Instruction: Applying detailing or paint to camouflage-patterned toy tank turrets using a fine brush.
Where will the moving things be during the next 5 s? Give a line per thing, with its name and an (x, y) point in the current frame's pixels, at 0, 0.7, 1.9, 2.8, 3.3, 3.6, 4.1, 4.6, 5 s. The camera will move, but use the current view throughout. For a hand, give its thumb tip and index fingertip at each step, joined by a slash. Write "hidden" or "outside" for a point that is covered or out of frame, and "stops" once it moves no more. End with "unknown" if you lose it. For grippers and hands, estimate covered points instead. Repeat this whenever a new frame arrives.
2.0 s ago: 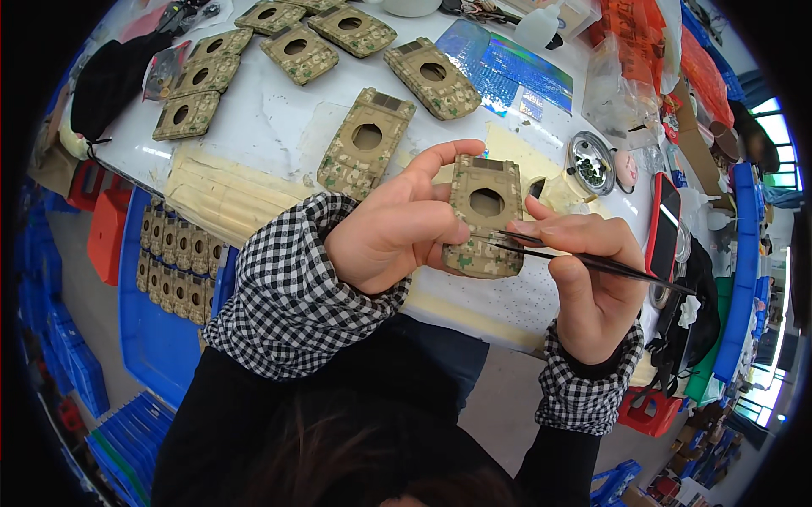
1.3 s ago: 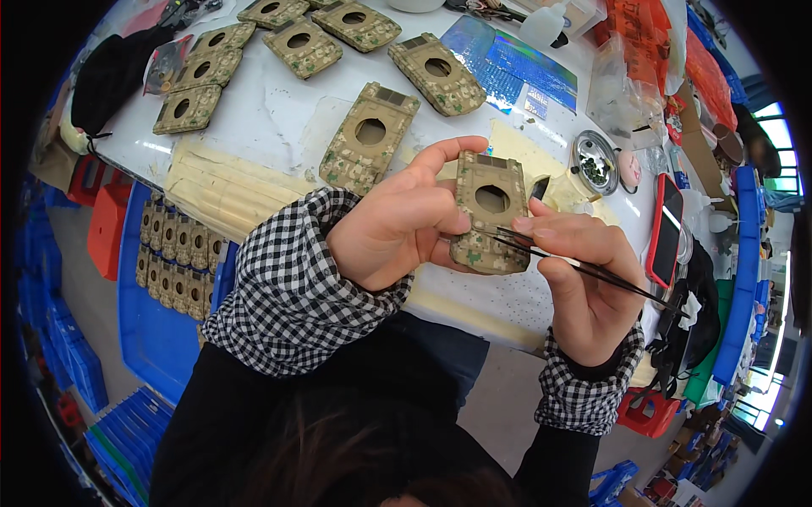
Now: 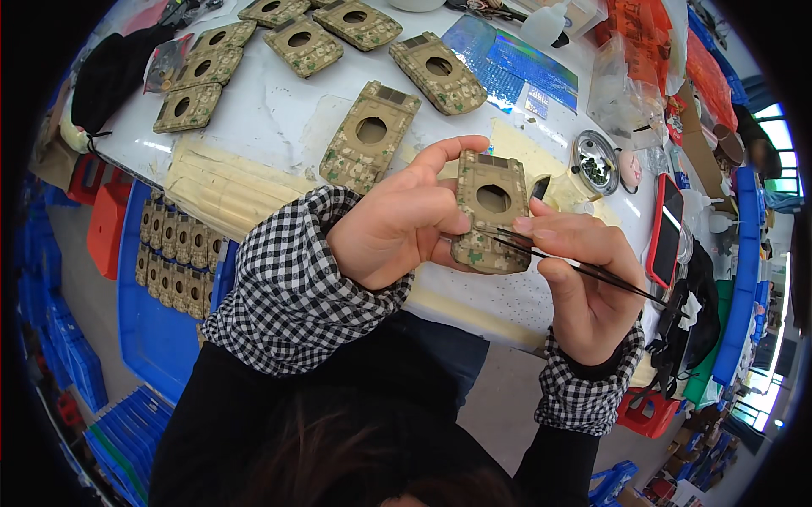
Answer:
camouflage toy tank hull: (491, 213) (492, 213) (484, 213) (459, 167) (459, 171) (459, 174) (463, 187) (458, 207) (471, 215)
black tweezers: (582, 266) hidden (647, 264) (686, 261) (696, 277) (701, 276) (680, 250) (624, 255) (632, 239)
left hand: (458, 220)/(483, 151) (460, 219)/(485, 150) (461, 157)/(492, 148) (425, 103)/(481, 117) (432, 106)/(480, 121) (432, 107)/(482, 122) (434, 114)/(484, 128) (432, 131)/(483, 140) (452, 145)/(489, 146)

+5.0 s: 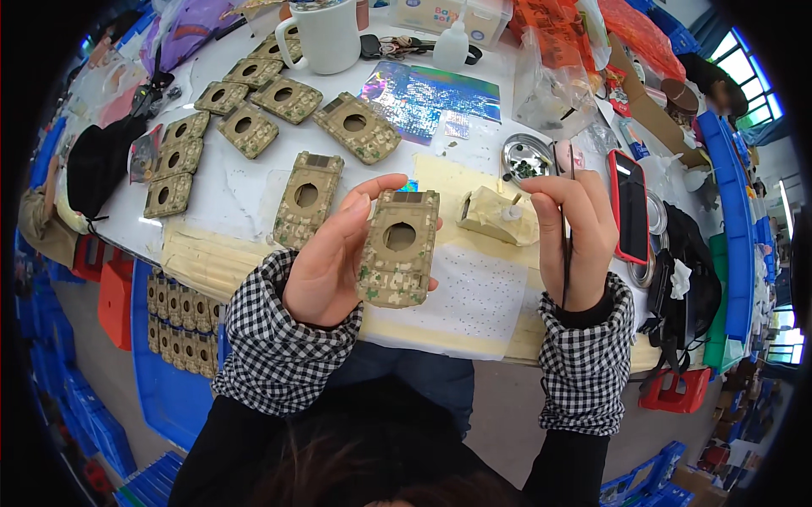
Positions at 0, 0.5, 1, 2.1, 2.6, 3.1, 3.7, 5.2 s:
camouflage toy tank hull: (398, 248) (404, 243) (411, 244) (416, 243) (408, 240) (404, 243) hidden (403, 240)
black tweezers: (566, 228) (551, 232) (535, 261) (545, 258) (554, 247) (570, 307) (567, 293) (567, 290)
small wooden applicator stick: (515, 200) (512, 197) (477, 235) (486, 233) (510, 221) (528, 212) stops
left hand: (360, 195)/(408, 182) (364, 196)/(408, 182) (388, 241)/(403, 186) (392, 261)/(403, 191) (392, 248)/(404, 178) (387, 246)/(395, 176) unknown
right hand: (531, 198)/(537, 189) (520, 204)/(530, 191) (483, 249)/(489, 237) (497, 235)/(501, 224) (525, 208)/(538, 192) (539, 305)/(537, 286) (534, 292)/(533, 287) (537, 287)/(533, 285)

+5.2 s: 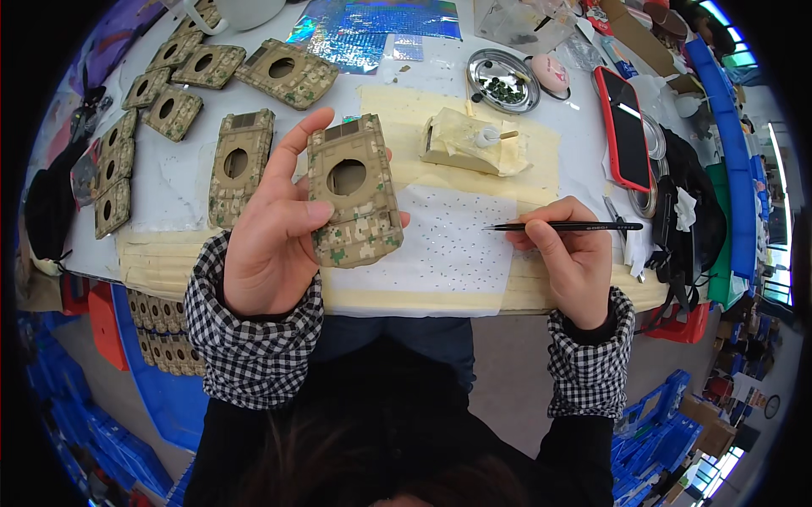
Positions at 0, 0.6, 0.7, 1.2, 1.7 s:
black tweezers: (566, 227) (569, 224) (570, 223) (580, 217) (497, 198)
left hand: (324, 199)/(335, 112) (323, 199)/(336, 113) (325, 198)/(338, 113) (330, 198)/(341, 114) (343, 206)/(350, 118)
right hand: (530, 225)/(524, 222) (536, 221)/(531, 221) (538, 219)/(534, 221) (529, 215)/(529, 199) (424, 213)/(423, 195)

